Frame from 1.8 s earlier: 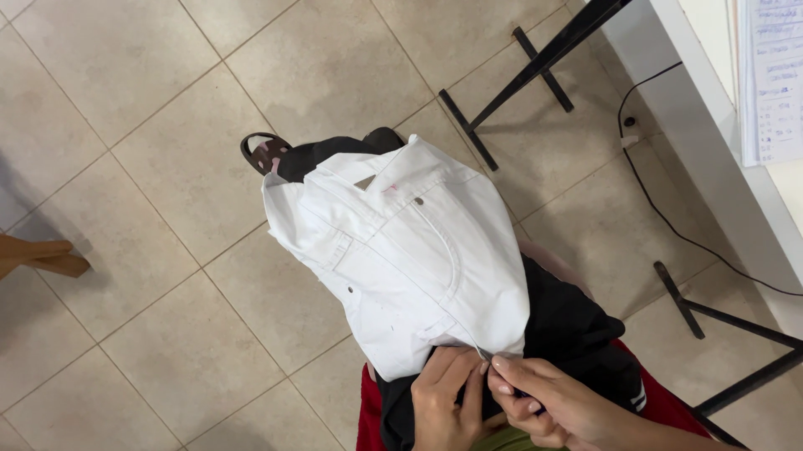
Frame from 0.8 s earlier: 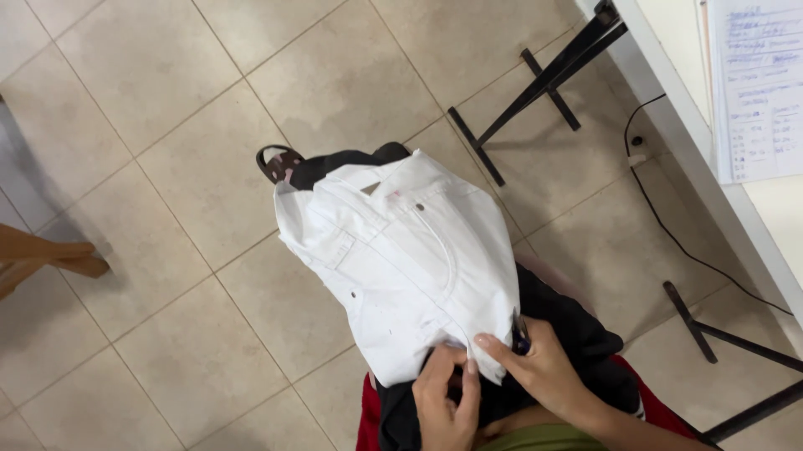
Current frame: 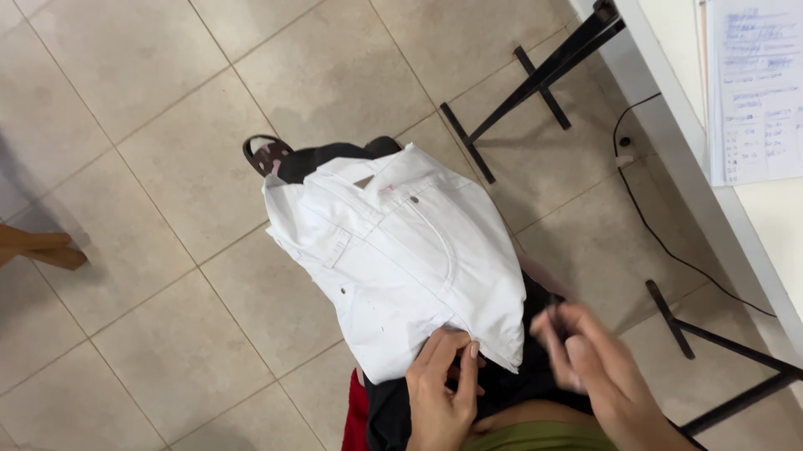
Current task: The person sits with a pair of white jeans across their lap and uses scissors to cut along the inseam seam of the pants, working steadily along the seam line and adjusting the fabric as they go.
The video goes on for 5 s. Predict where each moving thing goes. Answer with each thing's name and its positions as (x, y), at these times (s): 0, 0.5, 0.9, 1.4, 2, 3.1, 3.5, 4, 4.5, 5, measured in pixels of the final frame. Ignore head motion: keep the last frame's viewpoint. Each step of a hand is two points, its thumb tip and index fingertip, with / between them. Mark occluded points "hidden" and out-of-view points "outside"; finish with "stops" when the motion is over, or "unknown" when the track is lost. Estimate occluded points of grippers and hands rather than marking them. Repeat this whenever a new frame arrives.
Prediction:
small dark-handled scissors: (557, 318) (493, 364) (493, 374) (482, 365) (493, 380) (490, 381) (482, 376) (492, 357) (503, 338) (510, 339)
left hand: (471, 343)/(482, 349) (466, 354)/(477, 359) (462, 362)/(472, 362) (461, 364)/(473, 364) (460, 366)/(471, 367) (457, 366)/(468, 372) (455, 366)/(464, 373) (453, 364)/(455, 373) (450, 343)/(451, 350) (454, 338)/(453, 342)
right hand: (571, 335)/(531, 331) (499, 367)/(492, 389) (491, 362)/(493, 391) (487, 363)/(497, 396) (489, 361)/(494, 396) (479, 358)/(486, 392) (476, 361)/(486, 394) (499, 357)/(501, 315) (462, 337)/(477, 348) (469, 334)/(481, 344)

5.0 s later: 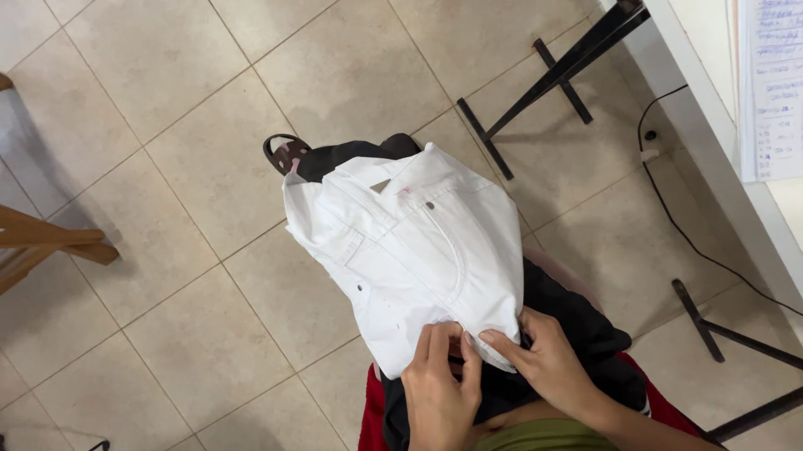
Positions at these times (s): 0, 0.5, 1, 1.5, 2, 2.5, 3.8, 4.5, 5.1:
small dark-handled scissors: (524, 338) (586, 327) (503, 369) (503, 363) (498, 363) (496, 363) (491, 372) (489, 377) (518, 329)
left hand: (467, 337)/(466, 340) (466, 346)/(473, 346) (476, 350)/(482, 352) (475, 353)/(480, 350) (472, 355)/(479, 353) (470, 357)/(476, 349) (462, 364)/(473, 356) (459, 360)/(469, 362) (457, 335)/(455, 345)
right hand: (483, 332)/(495, 343) (572, 338)/(560, 314) (500, 383)/(503, 395) (500, 375)/(502, 390) (497, 376)/(503, 399) (500, 368)/(506, 391) (496, 375)/(500, 399) (490, 393)/(498, 408) (469, 330)/(462, 329)

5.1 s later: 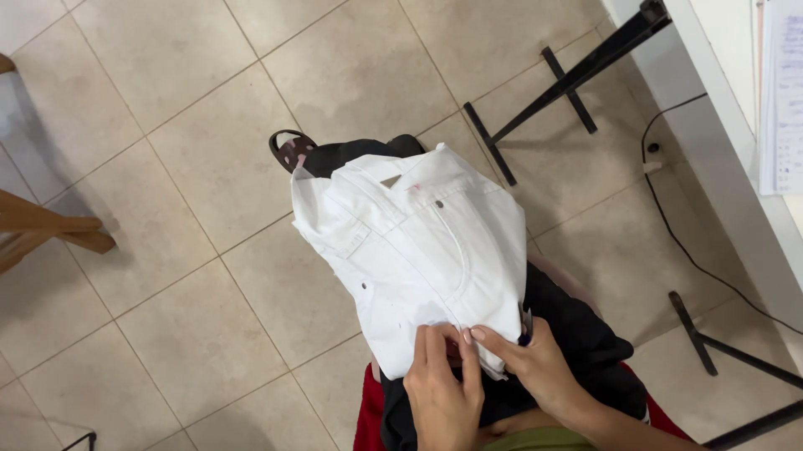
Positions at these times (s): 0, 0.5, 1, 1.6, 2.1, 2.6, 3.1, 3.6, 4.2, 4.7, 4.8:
small dark-handled scissors: (524, 330) (535, 325) (501, 370) (498, 359) (494, 356) (503, 368) (505, 359) (508, 365) (503, 311) (495, 325) (499, 326)
left hand: (465, 334)/(462, 344) (462, 333)/(472, 340) (473, 341)/(482, 345) (474, 347)/(484, 347) (474, 348)/(484, 351) (471, 348)/(483, 352) (475, 351)/(487, 347) (474, 352)/(486, 350) (465, 341)/(469, 348) (460, 332)/(470, 347) (465, 337)/(474, 348)
right hand: (475, 329)/(467, 328) (490, 326)/(492, 331) (501, 391)/(499, 406) (496, 368)/(501, 393) (501, 361)/(502, 386) (502, 355)/(507, 389) (504, 347)/(511, 378) (500, 345)/(509, 376) (476, 334)/(479, 291) (472, 324)/(485, 337) (474, 325)/(479, 338)

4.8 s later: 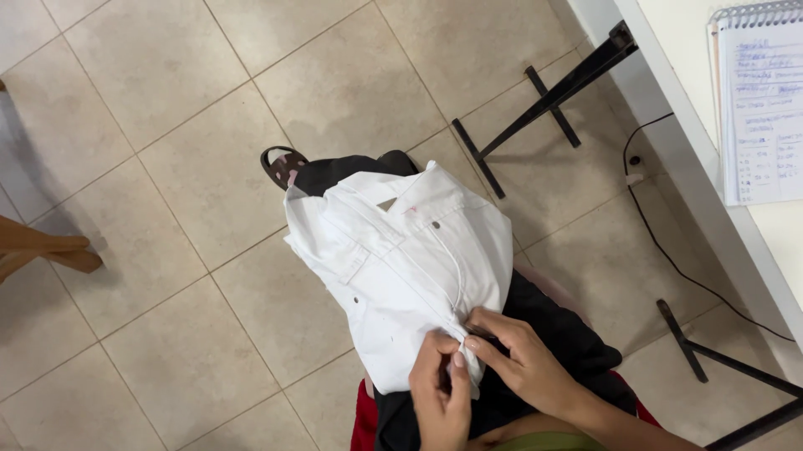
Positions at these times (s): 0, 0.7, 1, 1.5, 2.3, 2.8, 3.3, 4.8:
small dark-handled scissors: (489, 338) (497, 349) (540, 352) (517, 391) (504, 385) (502, 392) (497, 388) (502, 379)
left hand: (456, 350)/(466, 361) (461, 349)/(461, 364) (478, 350)/(482, 354) (476, 359)/(485, 352) (472, 368)/(481, 361) (472, 368)/(480, 364) (470, 367)/(480, 368) (479, 368)/(490, 369)
right hand: (466, 338)/(470, 351) (467, 345)/(478, 358) (554, 335)/(514, 370) (508, 368)/(499, 398) (494, 367)/(504, 401) (493, 367)/(499, 400) (492, 371)/(500, 405) (508, 376)/(511, 410)

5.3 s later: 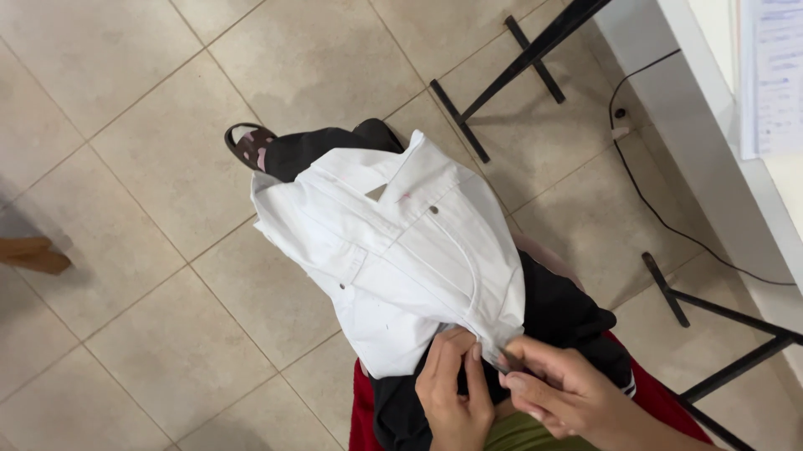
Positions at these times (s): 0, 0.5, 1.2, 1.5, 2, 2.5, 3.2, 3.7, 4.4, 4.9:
small dark-handled scissors: (512, 363) (528, 380) (505, 360) (506, 362) (503, 365) (515, 376) (516, 369) (517, 368) (503, 359) (504, 331)
right hand: (502, 379)/(513, 394) (523, 349)/(480, 381) (502, 344)/(512, 378) (498, 345)/(510, 382) (505, 350)/(518, 382) (506, 351)/(514, 394) (509, 344)/(515, 384) (506, 343)/(513, 381) (496, 341)/(512, 379) (473, 338)/(484, 331)

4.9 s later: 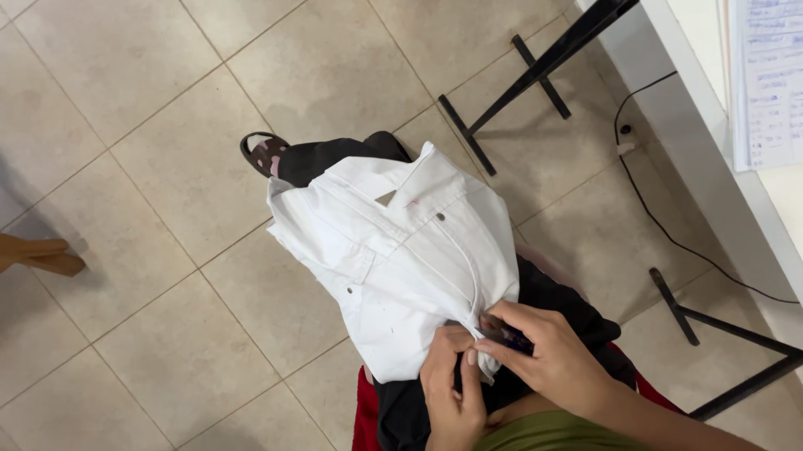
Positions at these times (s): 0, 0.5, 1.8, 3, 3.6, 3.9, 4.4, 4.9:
white jeans: (404, 261) (401, 262) (399, 268) (388, 280) (369, 313) (361, 327) (358, 318) (373, 305)
small dark-handled scissors: (508, 338) (519, 333) (540, 313) (547, 330) (519, 418) (515, 410) (510, 348) (550, 297)
left hand: (468, 348)/(483, 350) (479, 341)/(484, 356) (490, 323)/(496, 352) (467, 364)/(440, 357) (452, 351)/(460, 347) (453, 357)/(462, 377) (463, 360)/(468, 377) (454, 361)/(454, 375)
right hand: (477, 345)/(488, 338) (487, 329)/(494, 344) (512, 310)/(520, 322) (510, 335)/(513, 317) (458, 394)/(456, 386) (453, 404)/(445, 390) (463, 356)/(457, 347) (529, 321)/(487, 280)

